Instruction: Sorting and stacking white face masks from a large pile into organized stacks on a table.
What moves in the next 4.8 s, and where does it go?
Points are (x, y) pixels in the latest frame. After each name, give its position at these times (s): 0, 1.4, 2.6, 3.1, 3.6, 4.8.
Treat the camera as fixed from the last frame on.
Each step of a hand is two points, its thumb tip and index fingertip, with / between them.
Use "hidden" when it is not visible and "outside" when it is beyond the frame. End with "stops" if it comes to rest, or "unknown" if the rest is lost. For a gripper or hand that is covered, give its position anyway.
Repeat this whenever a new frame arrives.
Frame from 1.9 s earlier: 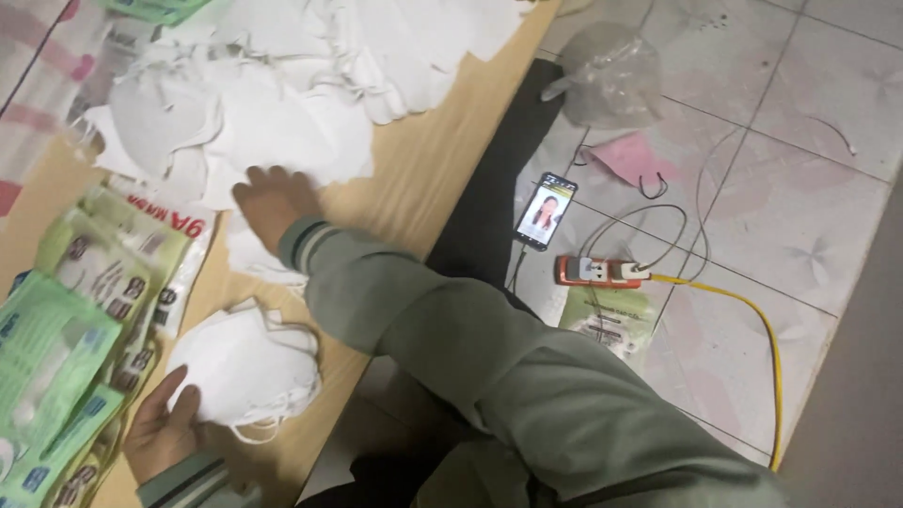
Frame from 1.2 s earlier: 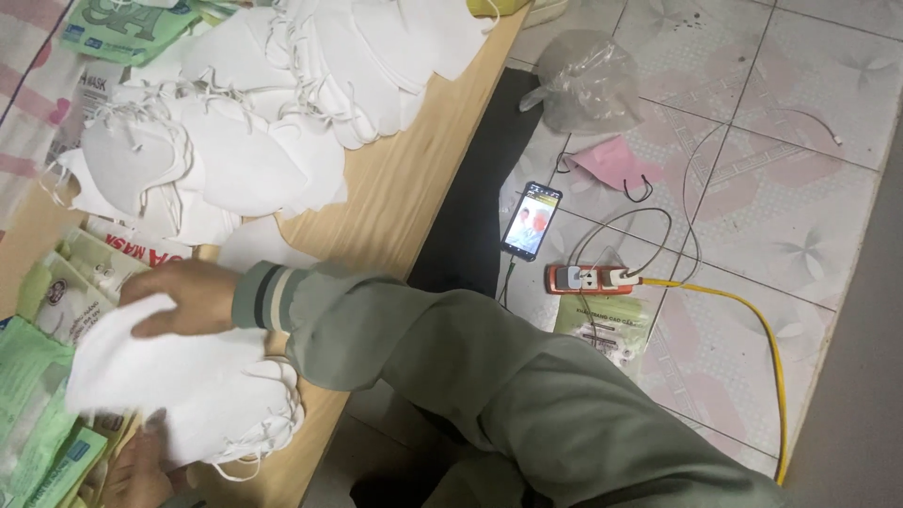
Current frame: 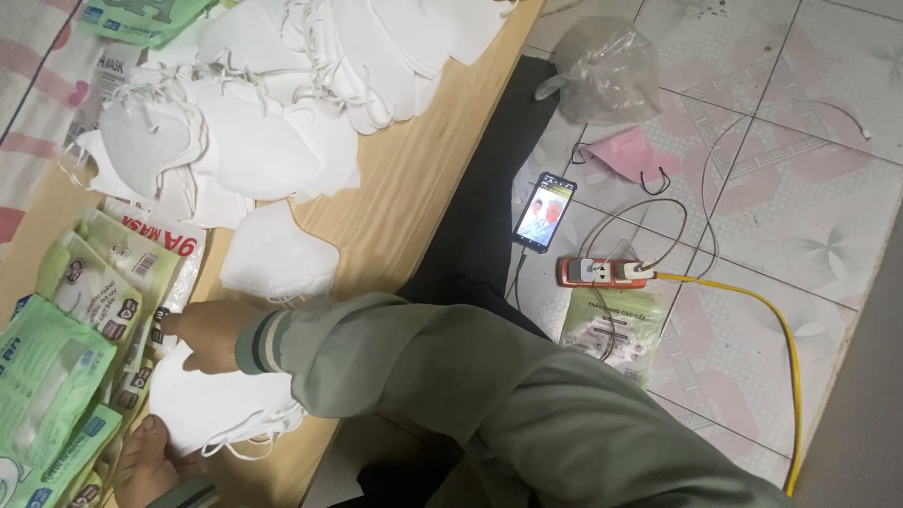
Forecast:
white face mask: (219, 388) (196, 386) (192, 400) (164, 398) (182, 383) (212, 373)
white face mask: (278, 254) (278, 254) (278, 254) (278, 254) (278, 254) (261, 267)
left hand: (152, 413)/(160, 414) (147, 424)/(117, 415) (88, 436)/(151, 417) (134, 420)/(103, 410) (137, 411)/(89, 398) (170, 387)/(159, 372)
right hand: (184, 368)/(168, 333) (187, 315)/(156, 325) (197, 328)/(147, 343) (210, 286)/(167, 264) (271, 232)/(261, 207) (256, 227)/(243, 205)

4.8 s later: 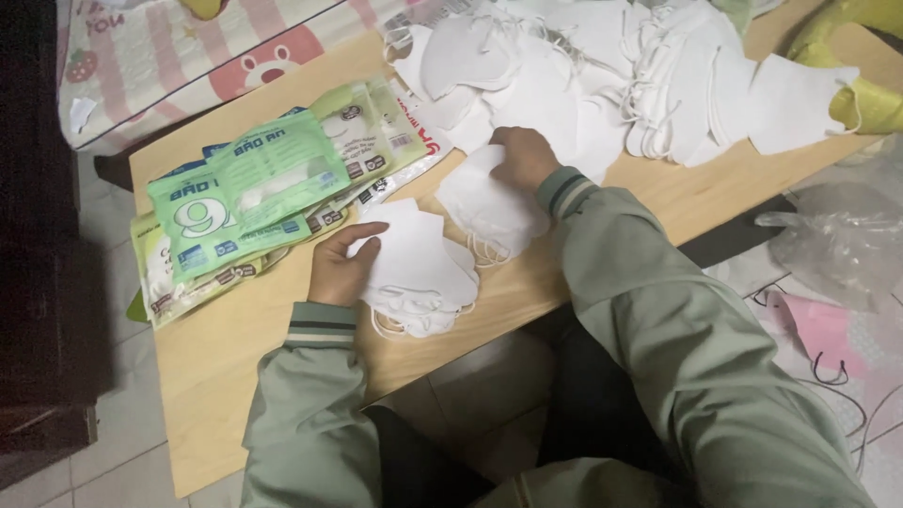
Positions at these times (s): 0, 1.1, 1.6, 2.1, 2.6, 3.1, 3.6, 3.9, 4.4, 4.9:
white face mask: (488, 198) (421, 236) (421, 242) (408, 239) (407, 245) hidden hidden hidden hidden hidden
white face mask: hidden (487, 231) (487, 231) (487, 231) (469, 194) (425, 229) (420, 232) (417, 239) (419, 237) (385, 232)
left hand: (379, 242)/(383, 226) (357, 231)/(364, 227) (368, 224)/(375, 228) (368, 234)/(344, 205) (363, 241)/(363, 226) (360, 218)/(374, 222) (366, 234)/(367, 231) (376, 237)/(376, 236) (351, 218)/(374, 231) (339, 227)/(326, 213)
right hand: (493, 167)/(492, 146) (429, 183)/(426, 176) (425, 190)/(421, 184) (487, 186)/(491, 156) (480, 152)/(482, 128) (434, 175)/(435, 153) (442, 156)/(442, 151) (440, 164)/(436, 162) (432, 166)/(428, 161) (436, 186)/(429, 178)

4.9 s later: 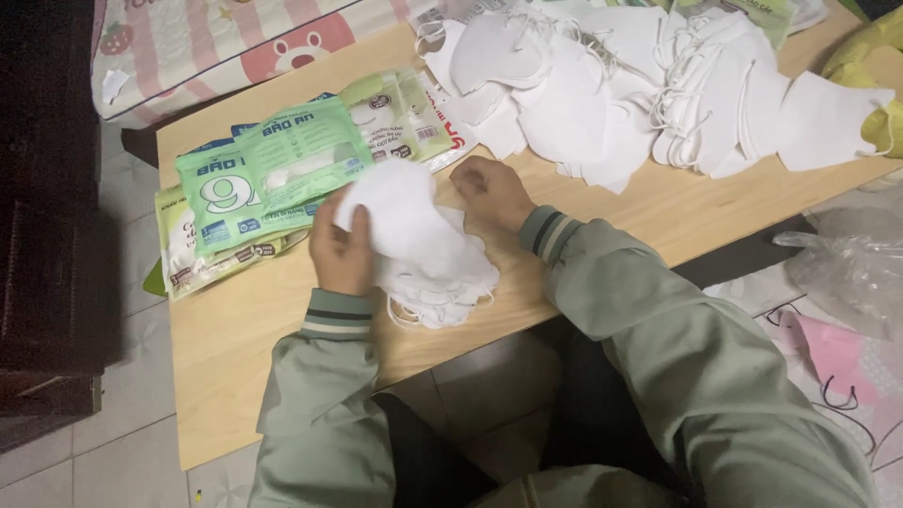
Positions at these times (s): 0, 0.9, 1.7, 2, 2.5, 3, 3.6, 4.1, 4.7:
stack of white face masks: (440, 285) (491, 201) (500, 208) stops
white face mask: (402, 216) (373, 211) (407, 236) (407, 238) (411, 241) (410, 243) hidden hidden hidden
white face mask: hidden hidden (503, 179) (503, 179) (505, 178) (504, 162) (429, 228) (429, 215) (422, 243)
left hand: (358, 209)/(346, 194) (321, 208)/(319, 204) (373, 222)/(375, 210) (376, 222)/(379, 211) (378, 221)/(381, 210) (377, 221)/(379, 211) (387, 216)/(388, 213) (364, 208)/(382, 206) (392, 227)/(363, 195)
right hand: (458, 181)/(452, 172) (467, 244)/(449, 204) (516, 164)/(534, 142) (516, 167)/(548, 130) (517, 168)/(547, 129) (518, 126)/(522, 113) (443, 191)/(446, 183) (457, 164)/(450, 162) (517, 171)/(534, 138)

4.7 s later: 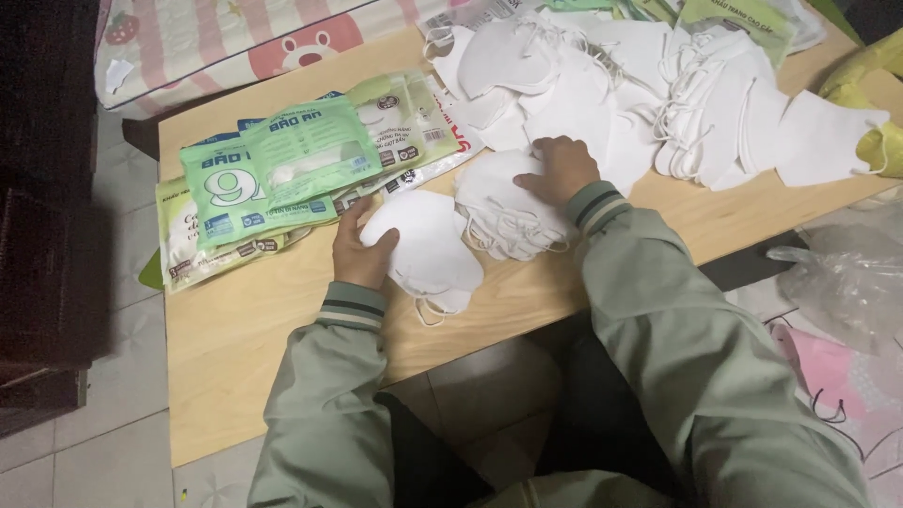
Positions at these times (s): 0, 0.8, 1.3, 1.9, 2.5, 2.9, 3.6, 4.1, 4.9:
white face mask: (505, 189) (503, 174) (437, 243) (436, 249) hidden hidden hidden hidden hidden
white face mask: hidden hidden hidden (500, 188) (457, 188) (420, 240) (428, 252) hidden hidden
white face mask: hidden hidden hidden hidden hidden (491, 191) (503, 187) (458, 220) (441, 236)
left hand: (395, 228)/(367, 196) (389, 225)/(391, 214) (395, 227)/(391, 220) (396, 235)/(397, 218) (384, 209)/(396, 218) (388, 232)/(382, 221) (395, 236)/(397, 222) (398, 220)/(399, 219) (388, 225)/(392, 221)
right hand: (520, 177)/(538, 146) (522, 132)/(519, 123) (453, 187)/(451, 175) (507, 181)/(527, 136) (470, 168)/(481, 144) (495, 163)/(494, 144) (524, 149)/(525, 139) (469, 173)/(467, 165) (461, 199)/(454, 180)

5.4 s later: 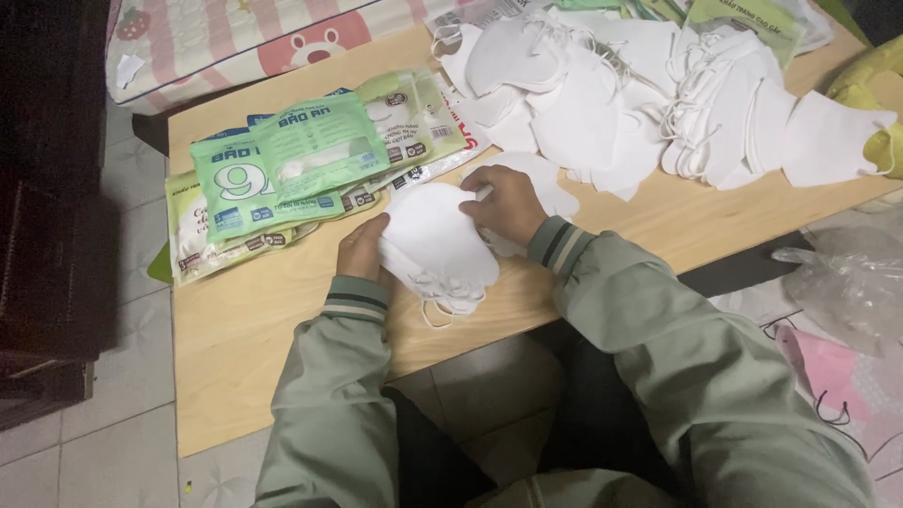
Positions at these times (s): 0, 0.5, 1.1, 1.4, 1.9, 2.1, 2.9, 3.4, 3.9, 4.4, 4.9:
white face mask: (439, 236) (435, 238) (457, 197) (439, 243) (437, 250) (438, 250) hidden hidden hidden hidden hidden
white face mask: (533, 176) (533, 176) (533, 176) (533, 176) (533, 176) (505, 184) (470, 188) (431, 240) (434, 235) (426, 228) hidden
white face mask: hidden hidden hidden hidden hidden hidden hidden (499, 187) (499, 187) (504, 182) (457, 210)
left hand: (391, 215)/(390, 211) (384, 216)/(383, 214) (386, 218)/(392, 217) (399, 222)/(397, 217) (400, 233)/(404, 219) (399, 233)/(405, 220) (398, 214)/(403, 218) (396, 226)/(398, 223) (392, 226)/(393, 219) (374, 214)/(373, 200) (379, 214)/(386, 202)
right hand: (467, 203)/(465, 183) (462, 208)/(463, 181) (478, 160)/(482, 155) (448, 201)/(449, 193) (515, 186)/(535, 150) (521, 183)/(532, 137) (477, 168)/(478, 159) (499, 174)/(501, 159) (524, 183)/(539, 149) (532, 149)/(528, 141) (481, 164)/(481, 155)

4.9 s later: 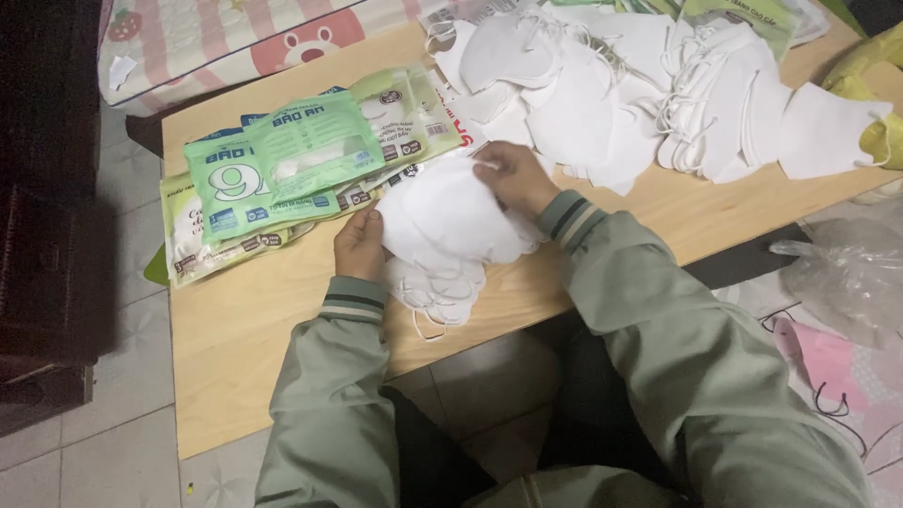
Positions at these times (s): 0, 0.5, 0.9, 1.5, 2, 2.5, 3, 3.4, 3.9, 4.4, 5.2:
white face mask: (451, 209) (429, 230) (426, 229) hidden hidden hidden hidden hidden hidden hidden hidden
white face mask: hidden hidden (500, 185) (455, 202) (426, 234) (426, 237) (427, 239) hidden hidden hidden hidden
white face mask: hidden hidden hidden hidden hidden (498, 184) (501, 185) (441, 233) (429, 241) (432, 243) hidden
white face mask: hidden hidden hidden hidden hidden hidden hidden hidden (492, 182) (492, 182) (456, 217)
left hand: (373, 214)/(381, 202) (381, 215)/(384, 203) (378, 216)/(380, 203) (377, 214)/(378, 196) (377, 216)/(363, 191) (383, 222)/(381, 200) (385, 222)/(383, 201) (379, 211)/(385, 201) (385, 221)/(378, 199) (389, 222)/(388, 206) (389, 212)/(389, 203)
right hand: (476, 162)/(476, 153) (474, 166)/(468, 156) (517, 179)/(528, 149) (473, 178)/(476, 165) (456, 185)/(457, 172) (516, 182)/(525, 151) (509, 157)/(513, 145) (454, 202)/(458, 186) (489, 176)/(492, 152) (511, 184)/(535, 145) (454, 210)/(461, 181)

